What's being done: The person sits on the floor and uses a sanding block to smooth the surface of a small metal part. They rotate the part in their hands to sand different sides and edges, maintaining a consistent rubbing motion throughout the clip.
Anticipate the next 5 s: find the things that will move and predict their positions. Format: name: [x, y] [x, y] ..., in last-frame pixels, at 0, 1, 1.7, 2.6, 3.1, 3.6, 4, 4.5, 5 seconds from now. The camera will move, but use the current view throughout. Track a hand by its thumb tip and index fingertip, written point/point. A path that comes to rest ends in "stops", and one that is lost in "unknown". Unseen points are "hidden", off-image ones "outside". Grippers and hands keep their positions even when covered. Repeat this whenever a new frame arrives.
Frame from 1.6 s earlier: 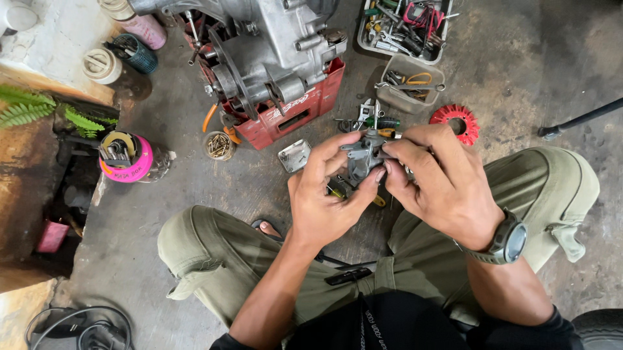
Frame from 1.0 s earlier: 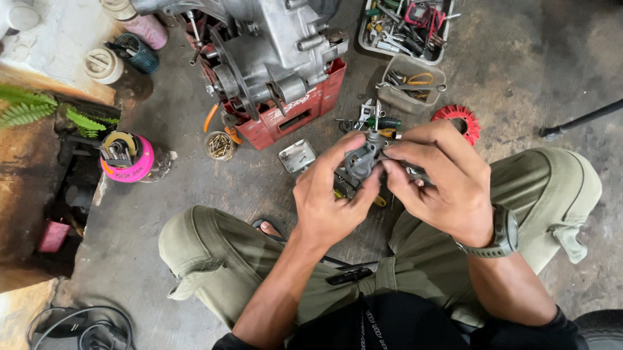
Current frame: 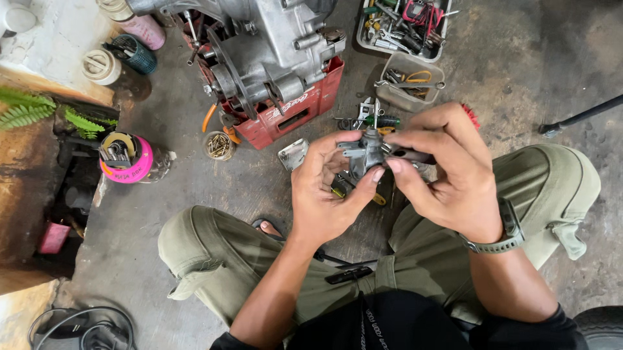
small grey metal carburetor part: [365, 155] [366, 158] [351, 142] [357, 155] [360, 159] [357, 161] [362, 168] stops
dark grey sanding block: [411, 156] [405, 152] [382, 144] [395, 147] [402, 152] [387, 175] [381, 180] stops
left hand: [378, 173]/[356, 138] [379, 171]/[361, 136] [348, 156]/[343, 131] [361, 169]/[345, 149] [355, 165]/[343, 154] [349, 157]/[356, 149] [346, 159]/[342, 165] [348, 157]/[338, 170] [344, 163]/[339, 173]
right hand: [388, 162]/[391, 140] [387, 150]/[396, 143] [387, 149]/[394, 132] [381, 161]/[375, 152] [387, 159]/[385, 146] [391, 165]/[398, 146] [381, 160]/[391, 152] [376, 158]/[396, 164] [376, 161]/[400, 171]

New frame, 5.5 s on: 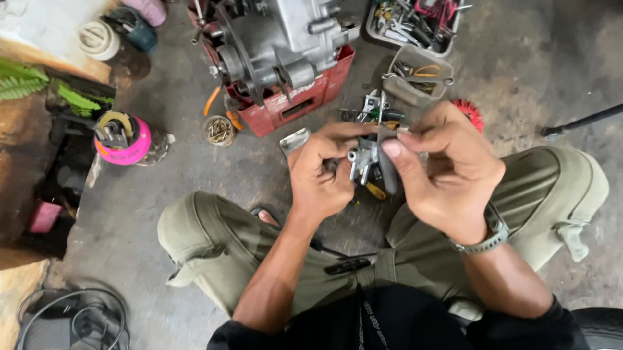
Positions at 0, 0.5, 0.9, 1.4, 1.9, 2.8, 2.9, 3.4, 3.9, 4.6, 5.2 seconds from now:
small grey metal carburetor part: [364, 157] [366, 160] [368, 157] [364, 159] [364, 155] [364, 161] [364, 159] [365, 154] [378, 144] [372, 133] [371, 135]
dark grey sanding block: [387, 163] [390, 171] [396, 165] [390, 174] [386, 176] [394, 181] [395, 178] [402, 167] [400, 168] [393, 159] [391, 156]
left hand: [348, 151]/[338, 160] [356, 148]/[346, 156] [355, 156]/[343, 162] [359, 151]/[344, 157] [355, 145]/[348, 152] [368, 162]/[345, 154] [364, 159]/[341, 155] [364, 160]/[355, 149] [375, 163]/[380, 132] [370, 151]/[380, 149] [370, 158]/[380, 156]
right hand: [389, 151]/[411, 162] [393, 153]/[410, 155] [393, 156]/[413, 161] [390, 154]/[407, 156] [387, 153]/[408, 166] [400, 154]/[420, 161] [390, 162]/[410, 170] [400, 152]/[417, 156] [396, 148]/[403, 135] [392, 141]/[395, 133] [389, 144]/[393, 133]

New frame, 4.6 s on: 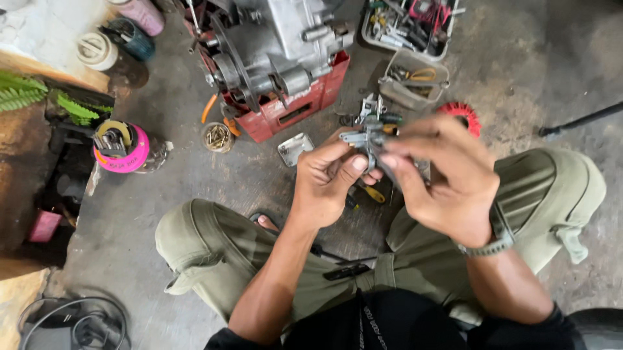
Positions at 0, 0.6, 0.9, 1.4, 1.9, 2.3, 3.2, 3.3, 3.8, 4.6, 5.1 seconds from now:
small grey metal carburetor part: [367, 142] [366, 144] [369, 151] [374, 148] [371, 147] [356, 146] [357, 155] [358, 156] [364, 156] [360, 151] [361, 144]
dark grey sanding block: [387, 168] [386, 165] [395, 170] [401, 161] [395, 166] [376, 175] [375, 177] [377, 176] [379, 166] stops
left hand: [366, 160]/[376, 158] [366, 167]/[376, 164] [369, 167]/[377, 158] [370, 163]/[367, 120] [371, 162]/[371, 121] [352, 148]/[355, 126] [352, 153]/[358, 132] [349, 149]/[357, 127] [355, 149]/[365, 129] [355, 152]/[361, 132] [355, 146]/[354, 127]
right hand: [387, 151]/[389, 143] [383, 153]/[387, 142] [391, 152]/[395, 143] [402, 135]/[407, 123] [395, 149]/[405, 133] [384, 151]/[394, 147] [383, 156]/[401, 160] [380, 161]/[396, 163] [380, 156]/[388, 152] [384, 146]/[398, 149] [388, 144]/[399, 146]

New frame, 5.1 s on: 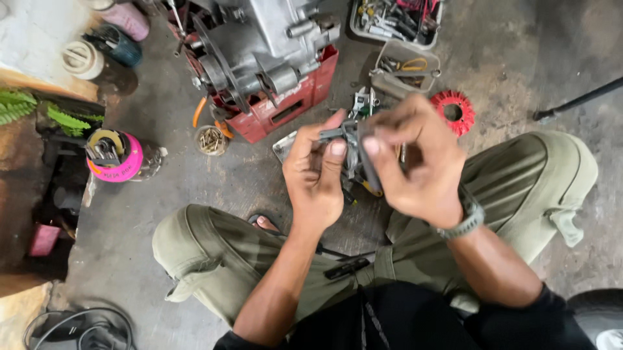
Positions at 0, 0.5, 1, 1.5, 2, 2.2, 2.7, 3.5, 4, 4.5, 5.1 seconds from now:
small grey metal carburetor part: [349, 140] [345, 140] [337, 139] [342, 146] [346, 149] [346, 151] [348, 150] [350, 153] [353, 153] [344, 142] [343, 137]
dark grey sanding block: [368, 162] [359, 167] [386, 160] [365, 172] [368, 179] [368, 184] [371, 176] [370, 185] [380, 172] [369, 168] [364, 167]
left hand: [342, 142]/[340, 122] [333, 138]/[335, 118] [325, 135]/[328, 111] [338, 146]/[342, 127] [333, 143]/[337, 123] [333, 144]/[339, 123] [334, 144]/[340, 124] [333, 148]/[344, 129] [340, 148]/[349, 131] [335, 137]/[340, 119] [329, 131]/[336, 114]
right hand: [373, 138]/[385, 140] [366, 140]/[382, 149] [393, 138]/[403, 138] [369, 149]/[382, 152] [369, 157]/[380, 158] [373, 161]/[384, 163] [370, 160]/[381, 164] [369, 164]/[386, 166] [376, 157]/[383, 158] [370, 147]/[382, 151] [361, 148]/[372, 149]

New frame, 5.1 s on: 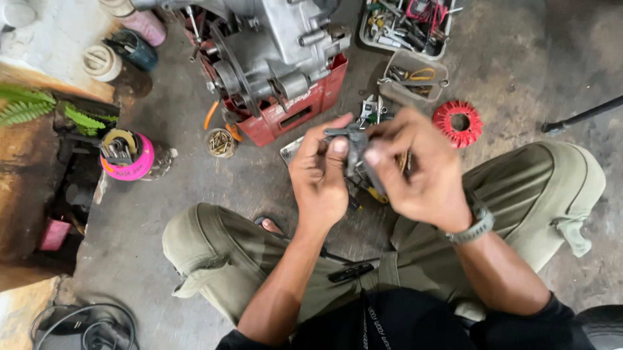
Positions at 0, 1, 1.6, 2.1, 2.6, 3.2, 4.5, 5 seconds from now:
small grey metal carburetor part: [352, 143] [352, 144] [348, 141] [343, 137] [357, 142] [361, 168] stops
dark grey sanding block: [373, 172] [369, 169] [368, 158] [374, 165] [392, 142] [404, 153] [369, 174] [368, 182]
left hand: [339, 137]/[347, 120] [339, 140]/[345, 121] [329, 132]/[334, 115] [327, 128]/[336, 114] [341, 137]/[353, 147] [339, 151]/[350, 165] [331, 156]/[343, 161] [334, 156]/[345, 159]
right hand: [370, 153]/[382, 154] [377, 151]/[390, 153] [358, 156]/[372, 158] [373, 159]/[384, 160] [397, 143]/[402, 119] [404, 156]/[403, 149] [375, 200]/[366, 197] [371, 219]/[363, 217]

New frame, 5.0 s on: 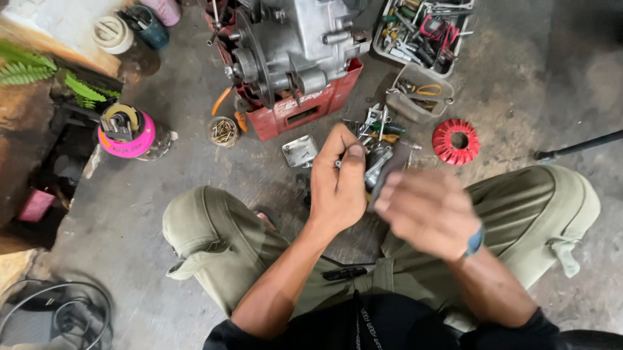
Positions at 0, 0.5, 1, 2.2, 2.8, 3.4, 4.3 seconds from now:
dark grey sanding block: [389, 174] [395, 174] [387, 184] [388, 175] [391, 172] [394, 167] [406, 161]
right hand: [388, 210]/[380, 208] [386, 203]/[379, 205] [381, 223]/[377, 224] [381, 217]/[378, 208] [386, 214]/[381, 198] [388, 211]/[384, 196] [418, 161]/[423, 151]

